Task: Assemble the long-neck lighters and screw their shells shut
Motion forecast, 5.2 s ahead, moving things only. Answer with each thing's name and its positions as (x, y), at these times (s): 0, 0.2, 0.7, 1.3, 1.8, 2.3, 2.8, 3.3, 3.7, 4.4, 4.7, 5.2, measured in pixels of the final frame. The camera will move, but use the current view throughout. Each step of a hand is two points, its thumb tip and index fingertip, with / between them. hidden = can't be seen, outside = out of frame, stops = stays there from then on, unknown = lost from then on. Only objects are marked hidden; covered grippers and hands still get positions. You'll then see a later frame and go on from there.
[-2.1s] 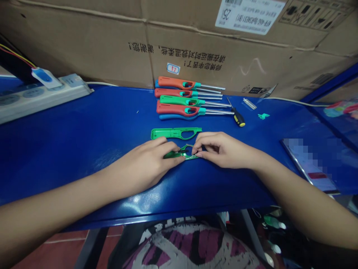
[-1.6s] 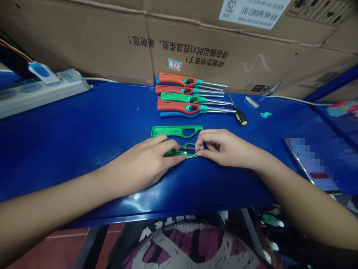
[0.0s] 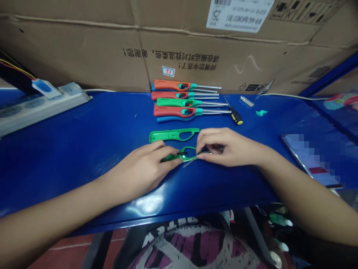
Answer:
green lighter body with metal neck: (183, 155) (184, 155) (185, 152) (183, 153) (184, 153) (183, 153) (181, 153) (180, 153) (179, 154) stops
teal plastic trigger: (261, 113) (261, 113) (237, 121) (212, 129) (217, 128) (204, 135) (206, 134) (202, 136) (186, 151) (183, 152) stops
left hand: (173, 167)/(183, 162) (173, 167)/(184, 162) (173, 164)/(186, 159) (172, 157)/(184, 149) (177, 163)/(183, 158) (178, 159)/(180, 159) (180, 165)/(179, 165) (179, 161)/(179, 153) (179, 161)/(179, 151) (180, 161)/(180, 152) (180, 161)/(180, 152) (180, 161)/(180, 148)
right hand: (199, 157)/(198, 156) (218, 116)/(216, 115) (260, 118)/(257, 115) (211, 122)/(207, 122) (219, 131)/(213, 124) (210, 136)/(204, 132) (211, 136)/(208, 134) (208, 138)/(208, 139) (195, 151)/(193, 154) (193, 154)/(193, 157) (192, 154)/(193, 157) (193, 155)/(191, 160)

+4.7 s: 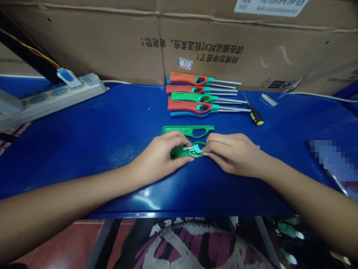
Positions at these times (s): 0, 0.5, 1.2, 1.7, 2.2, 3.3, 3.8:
green lighter body with metal neck: (189, 152) (189, 152) (192, 153) (192, 153) (191, 154) (194, 152) (197, 152)
left hand: (193, 157)/(193, 149) (193, 158)/(193, 145) (196, 157)/(194, 154) (195, 157)/(188, 158) (192, 156)/(191, 159) (182, 158)/(193, 148) (187, 160)/(199, 147)
right hand: (207, 152)/(206, 155) (207, 153)/(204, 158) (202, 160)/(200, 150) (204, 159)/(195, 152) (204, 160)/(194, 151) (273, 96)/(267, 93) (267, 105)/(266, 103)

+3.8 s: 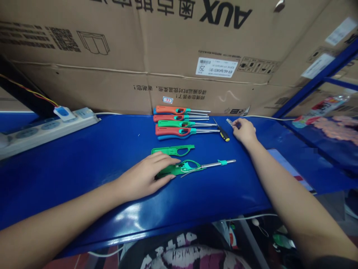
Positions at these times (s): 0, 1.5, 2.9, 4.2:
small clear gas tank: (230, 123) (169, 154) (172, 166) (174, 168)
left hand: (174, 175)/(184, 163) (175, 161)/(170, 159) (176, 170)/(179, 165) (178, 173)/(182, 168)
right hand: (232, 126)/(231, 125) (191, 177)/(188, 178) (187, 164)/(184, 166) (187, 168)/(190, 170)

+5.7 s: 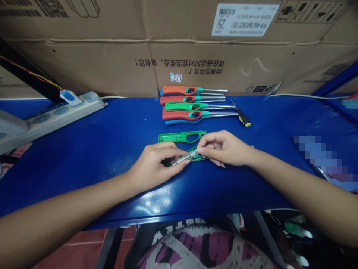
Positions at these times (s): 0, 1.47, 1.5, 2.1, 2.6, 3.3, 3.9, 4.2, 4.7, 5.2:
small clear gas tank: (182, 158) (184, 154) (185, 154) (184, 153) (175, 158) stops
left hand: (187, 162)/(189, 156) (187, 158)/(190, 155) (188, 158)/(189, 154) (188, 157)/(190, 154) (182, 162)/(185, 158) (179, 165)/(178, 160) (178, 163)/(181, 162) (177, 166)/(179, 160) (177, 164)/(177, 161) (178, 162)/(177, 162)
right hand: (195, 153)/(200, 155) (193, 152)/(198, 153) (193, 151)/(198, 153) (193, 150)/(197, 152) (198, 148)/(199, 151) (199, 150)/(196, 151) (201, 167)/(185, 161) stops

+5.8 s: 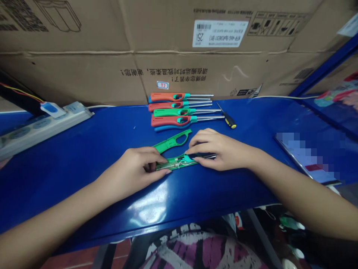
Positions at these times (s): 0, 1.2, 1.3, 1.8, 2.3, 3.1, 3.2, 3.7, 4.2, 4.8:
left hand: (170, 169)/(169, 165) (174, 172)/(189, 166) stops
right hand: (196, 159)/(186, 157) (196, 161)/(195, 164) (196, 161)/(195, 164) (197, 162)/(195, 166) (198, 163)/(196, 167) (196, 164)/(195, 167) (196, 164)/(196, 168) (195, 164)/(196, 167) (194, 164)/(196, 167) (200, 143)/(185, 142)

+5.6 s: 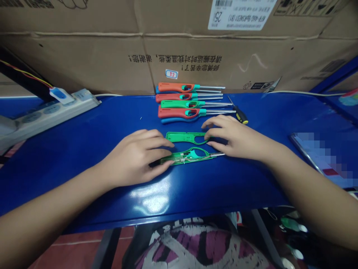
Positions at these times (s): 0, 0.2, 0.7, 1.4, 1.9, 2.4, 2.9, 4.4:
green lighter shell cover: (189, 137) (189, 138) (191, 138) (191, 131) (188, 140) (188, 151) (189, 152) (185, 153)
left hand: (172, 162)/(174, 157) (172, 165)/(171, 158) (174, 162)/(175, 155) (179, 163)/(183, 155) (171, 152)/(179, 139) (173, 160)/(180, 150) (175, 162)/(181, 153) (180, 161)/(172, 160)
right hand: (209, 143)/(207, 143) (209, 144)/(207, 143) (208, 145)/(207, 144) (208, 138)/(208, 137) (201, 143)/(196, 131) (199, 159)/(193, 146) (197, 162)/(193, 148) (197, 155)/(193, 154)

